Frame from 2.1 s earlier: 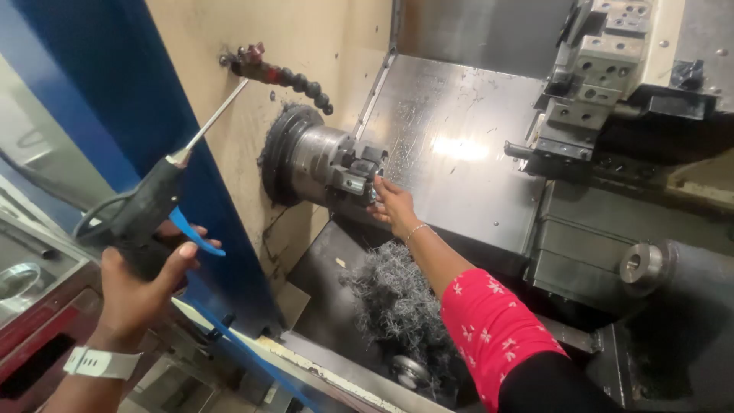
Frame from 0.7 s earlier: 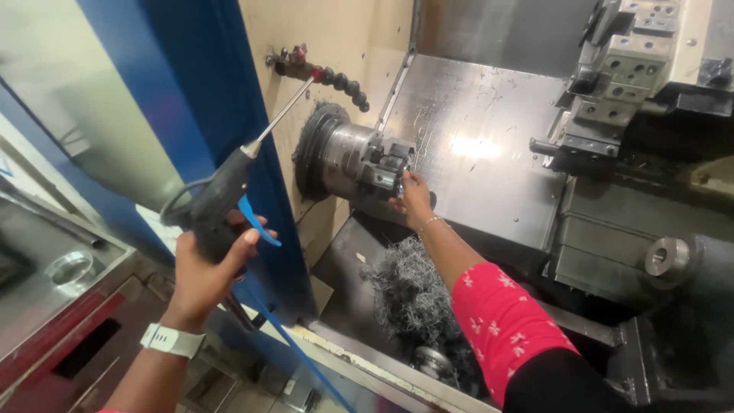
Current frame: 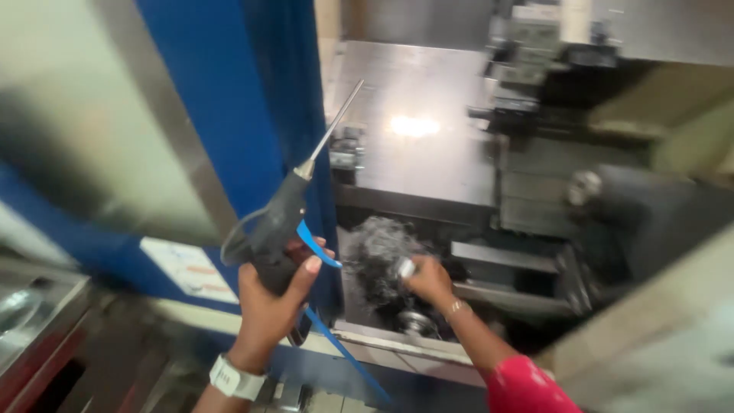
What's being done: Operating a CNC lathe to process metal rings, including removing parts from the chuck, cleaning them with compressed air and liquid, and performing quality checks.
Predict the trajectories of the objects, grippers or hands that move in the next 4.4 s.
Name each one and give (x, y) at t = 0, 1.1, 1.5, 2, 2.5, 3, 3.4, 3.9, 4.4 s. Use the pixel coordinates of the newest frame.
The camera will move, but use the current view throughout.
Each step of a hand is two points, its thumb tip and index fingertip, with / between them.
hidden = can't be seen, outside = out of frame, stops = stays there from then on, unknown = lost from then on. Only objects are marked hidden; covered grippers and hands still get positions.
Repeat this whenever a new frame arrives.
black air blow gun with blue trigger: (279, 227) outside outside outside outside outside outside outside outside
blue sliding lathe door with window: (161, 161) outside stops
shiny metal ring: (406, 268) (603, 397) (499, 393) outside outside outside outside outside outside
left hand: (315, 262)/(313, 241) outside/(374, 411) outside outside outside outside outside outside outside
right hand: (404, 279)/(412, 261) (616, 379)/(600, 369) (494, 397)/(495, 383) outside outside outside outside outside outside

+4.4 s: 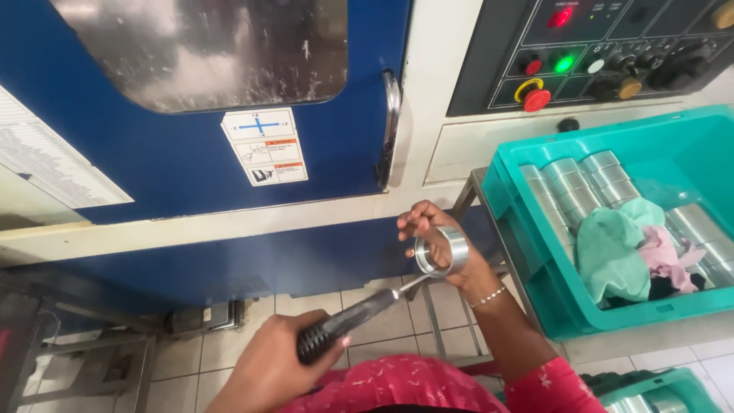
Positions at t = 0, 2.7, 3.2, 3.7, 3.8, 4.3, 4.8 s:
black air blow gun with blue trigger: (342, 322) (523, 169) (499, 265) hidden hidden hidden hidden
shiny metal ring: (440, 251) (459, 309) (429, 304) outside outside outside outside
left hand: (346, 343)/(332, 336) (533, 204)/(517, 197) (461, 288)/(466, 243) outside outside outside outside
right hand: (419, 218)/(415, 217) (460, 312)/(442, 294) (426, 307)/(406, 303) outside outside outside outside

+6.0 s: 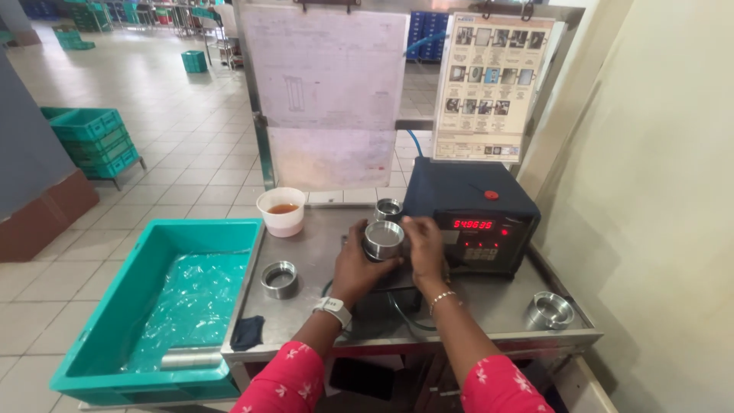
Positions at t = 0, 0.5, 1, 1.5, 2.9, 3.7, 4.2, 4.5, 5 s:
shiny metal ring: (383, 239) (380, 239) (384, 235) (383, 234) (296, 271) hidden hidden hidden hidden
left hand: (400, 262)/(359, 218) (398, 261)/(368, 229) (397, 257)/(369, 227) (397, 257)/(367, 221) (305, 283)/(296, 249) unknown
right hand: (408, 221)/(405, 226) (398, 222)/(393, 221) (390, 222)/(385, 217) (398, 218)/(389, 222) (449, 297)/(441, 309) unknown

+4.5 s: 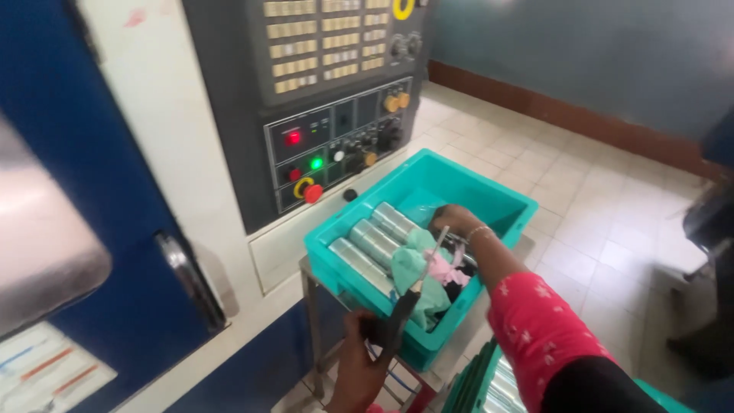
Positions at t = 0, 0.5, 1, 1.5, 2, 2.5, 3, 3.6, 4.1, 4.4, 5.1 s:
black air blow gun with blue trigger: (396, 321) (184, 304) (209, 259) (152, 291) (14, 350) outside outside outside (13, 259) (26, 253) (25, 255)
blue sliding lathe door with window: (69, 252) (69, 252) outside outside outside outside stops
shiny metal ring: hidden hidden hidden hidden hidden outside outside outside (88, 246) (149, 264) (149, 261)
shiny metal ring: hidden (444, 202) (303, 321) (271, 304) (203, 236) (105, 246) (3, 210) outside (107, 234) (147, 259) (141, 264)
left hand: (401, 347)/(374, 315) (237, 292)/(184, 278) (214, 293)/(210, 273) (143, 326)/(132, 302) (54, 340)/(19, 345) outside outside (26, 331)/outside (38, 266)/(14, 265) (31, 271)/(9, 260) (27, 271)/(12, 262)
right hand: (432, 231)/(431, 226) (464, 185)/(441, 198) (341, 275)/(307, 312) (293, 271)/(272, 281) (209, 202)/(202, 231) (91, 217)/(94, 248) outside outside (105, 207)/(89, 243) (136, 235)/(133, 266) (140, 249)/(139, 272)

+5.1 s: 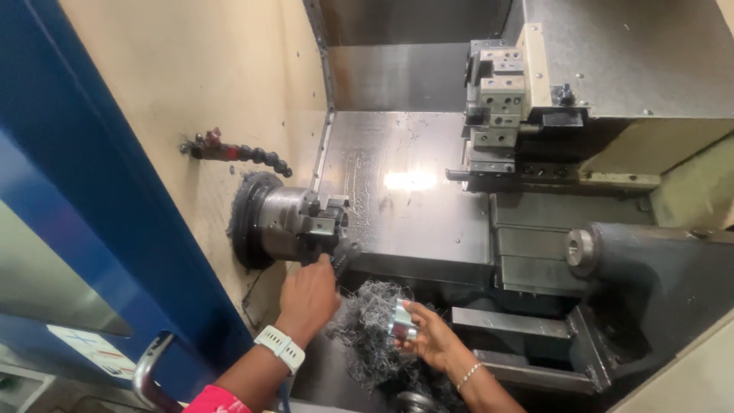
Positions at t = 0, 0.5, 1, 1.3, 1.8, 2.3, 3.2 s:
black air blow gun with blue trigger: (339, 259) (326, 278) (160, 317) (151, 304) (146, 305) (167, 331) outside
blue sliding lathe door with window: (86, 252) (86, 252) (86, 252) (86, 252) (86, 252) (86, 252) (103, 220)
shiny metal ring: (404, 332) (355, 245) hidden hidden hidden hidden outside
shiny metal ring: (400, 314) (347, 235) (336, 226) (336, 226) (335, 223) (335, 229) hidden
left hand: (327, 285)/(325, 271) (316, 307)/(307, 289) (198, 339)/(188, 307) (197, 318)/(181, 287) (196, 319)/(177, 292) (218, 334)/(185, 309) outside
right hand: (407, 303)/(396, 315) (352, 225)/(347, 233) (339, 217)/(346, 225) (335, 220)/(339, 220) (332, 221)/(338, 221) (333, 226)/(338, 225) outside/(451, 403)

